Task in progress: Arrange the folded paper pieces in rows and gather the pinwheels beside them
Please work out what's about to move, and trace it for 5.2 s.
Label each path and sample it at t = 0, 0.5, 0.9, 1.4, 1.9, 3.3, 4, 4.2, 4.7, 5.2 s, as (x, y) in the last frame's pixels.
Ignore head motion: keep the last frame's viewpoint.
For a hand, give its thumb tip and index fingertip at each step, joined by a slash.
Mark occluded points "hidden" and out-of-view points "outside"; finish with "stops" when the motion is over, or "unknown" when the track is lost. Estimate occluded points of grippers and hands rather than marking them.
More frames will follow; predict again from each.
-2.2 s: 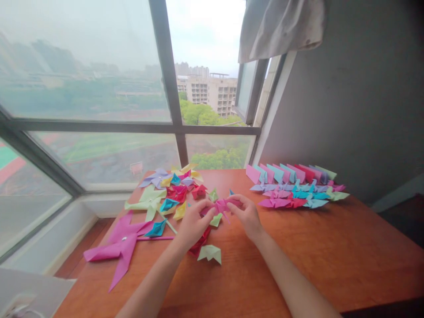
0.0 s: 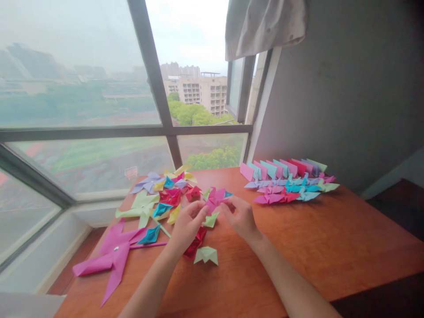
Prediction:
pink paper crane: (215, 200) (324, 185) (328, 200) (327, 195) stops
light green paper boat: (211, 220) (211, 220) (211, 220) (211, 220) (211, 220) (212, 221) (213, 218) (217, 212) (255, 213) (272, 215)
left hand: (211, 208)/(210, 214) (218, 213)/(218, 224) (218, 215)/(218, 224) (217, 215)/(217, 225) (217, 216)/(219, 224) (199, 211)/(202, 213) (202, 216)/(206, 217) (202, 217)/(205, 218) (201, 214)/(205, 214) (202, 214)/(206, 214)
right hand: (222, 205)/(221, 207) (330, 193)/(330, 193) (338, 206)/(339, 207) (329, 199)/(329, 199) (328, 199)/(327, 200) (219, 222)/(216, 219) (221, 219)/(218, 217) (226, 214)/(223, 215) (262, 219)/(260, 219) (280, 224)/(278, 222)

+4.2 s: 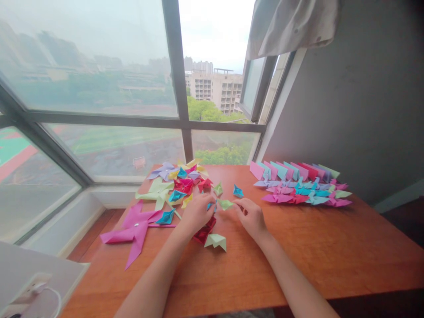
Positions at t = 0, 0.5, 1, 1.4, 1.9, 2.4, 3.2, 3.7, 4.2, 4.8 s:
light green paper boat: (225, 204) (262, 209) (278, 213) stops
light green paper boat: (215, 241) (215, 241) (215, 241) (215, 241) (215, 241) (223, 242) (217, 236) (220, 249) stops
left hand: (213, 206)/(216, 208) (212, 203)/(216, 204) (214, 203)/(217, 204) (214, 202)/(217, 202) (221, 224)/(224, 219) (221, 249)/(227, 235) (213, 239)/(220, 227) (220, 250)/(226, 240) stops
right hand: (236, 206)/(232, 206) (270, 214)/(267, 214) (287, 222)/(284, 220) (287, 221)/(285, 220) (287, 222)/(284, 218) (290, 221)/(287, 220) (291, 222)/(290, 217) (289, 222)/(284, 219) stops

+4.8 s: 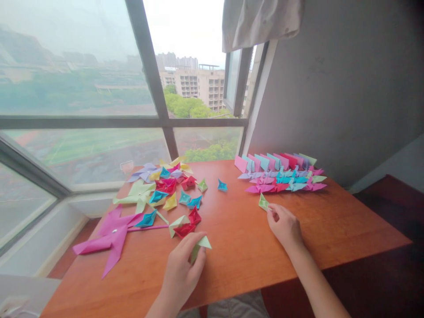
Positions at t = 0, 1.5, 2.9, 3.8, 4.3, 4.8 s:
light green paper boat: (201, 245) (202, 244) (264, 207) (277, 201) stops
left hand: (202, 247)/(208, 237) (202, 248)/(205, 236) (208, 242)/(213, 235) stops
right hand: (270, 210)/(267, 207) (271, 210)/(270, 205) (273, 220)/(269, 219) (284, 208)/(282, 206) stops

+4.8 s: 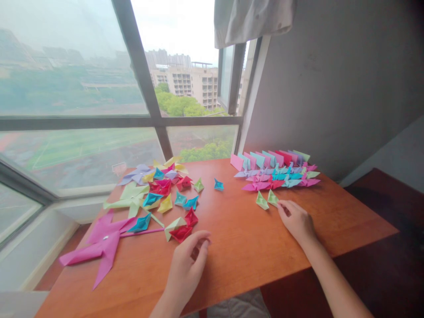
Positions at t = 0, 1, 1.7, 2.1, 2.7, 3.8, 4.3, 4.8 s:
red paper boat: (181, 233) (181, 233) (184, 236) (213, 257) (287, 195) stops
left hand: (207, 243)/(210, 237) (206, 244)/(210, 237) (176, 246)/(181, 239) (198, 263)/(208, 258) (201, 255)/(211, 248) stops
right hand: (280, 207)/(278, 205) (281, 206)/(279, 202) (273, 219)/(269, 215) (227, 257)/(218, 249) (295, 205)/(293, 203) (292, 203)/(290, 198) stops

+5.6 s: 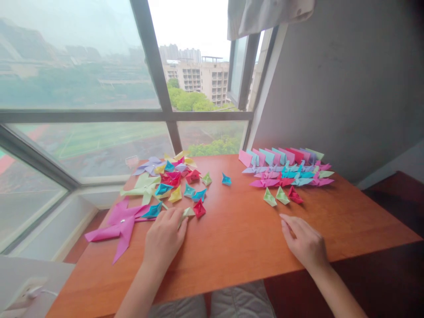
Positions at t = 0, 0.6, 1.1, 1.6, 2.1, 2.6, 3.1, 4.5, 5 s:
light green paper boat: (188, 213) (208, 234) (228, 234) (276, 209) (307, 194) stops
red paper boat: (199, 209) (199, 209) (199, 209) (199, 209) (199, 209) (199, 209) (199, 209) (199, 208) (213, 225)
left hand: (185, 218)/(185, 213) (204, 232)/(210, 231) (215, 229)/(220, 233) (216, 236)/(219, 238) (216, 236)/(219, 239) (216, 236)/(218, 238) (215, 237)/(218, 239) (200, 218)/(201, 213) (201, 226)/(208, 225)
right hand: (285, 225)/(279, 216) (227, 242)/(220, 233) (242, 237)/(237, 237) unknown

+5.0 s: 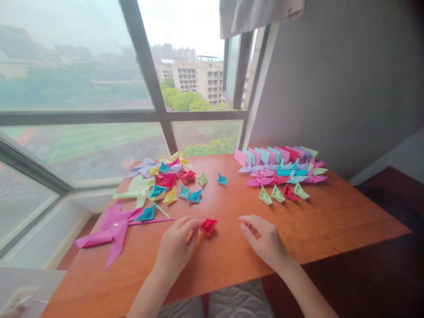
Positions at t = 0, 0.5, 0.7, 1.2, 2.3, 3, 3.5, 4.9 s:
red paper boat: (208, 227) (224, 234) (266, 202) (312, 189) stops
blue paper boat: (195, 197) (195, 197) (195, 197) (195, 197) (195, 197) (195, 197) (194, 196) (319, 187)
left hand: (196, 228)/(203, 226) (205, 236)/(212, 233) (205, 238)/(211, 233) (206, 238)/(210, 234) (206, 237)/(210, 235) (198, 228)/(203, 225) (187, 203)/(190, 202) (217, 245)/(226, 244)
right hand: (245, 228)/(239, 223) (238, 234)/(234, 235) (281, 210)/(277, 207) (322, 193)/(321, 193) (320, 196)/(319, 194) (312, 197)/(310, 193) (255, 222)/(249, 220) (332, 198)/(330, 196)

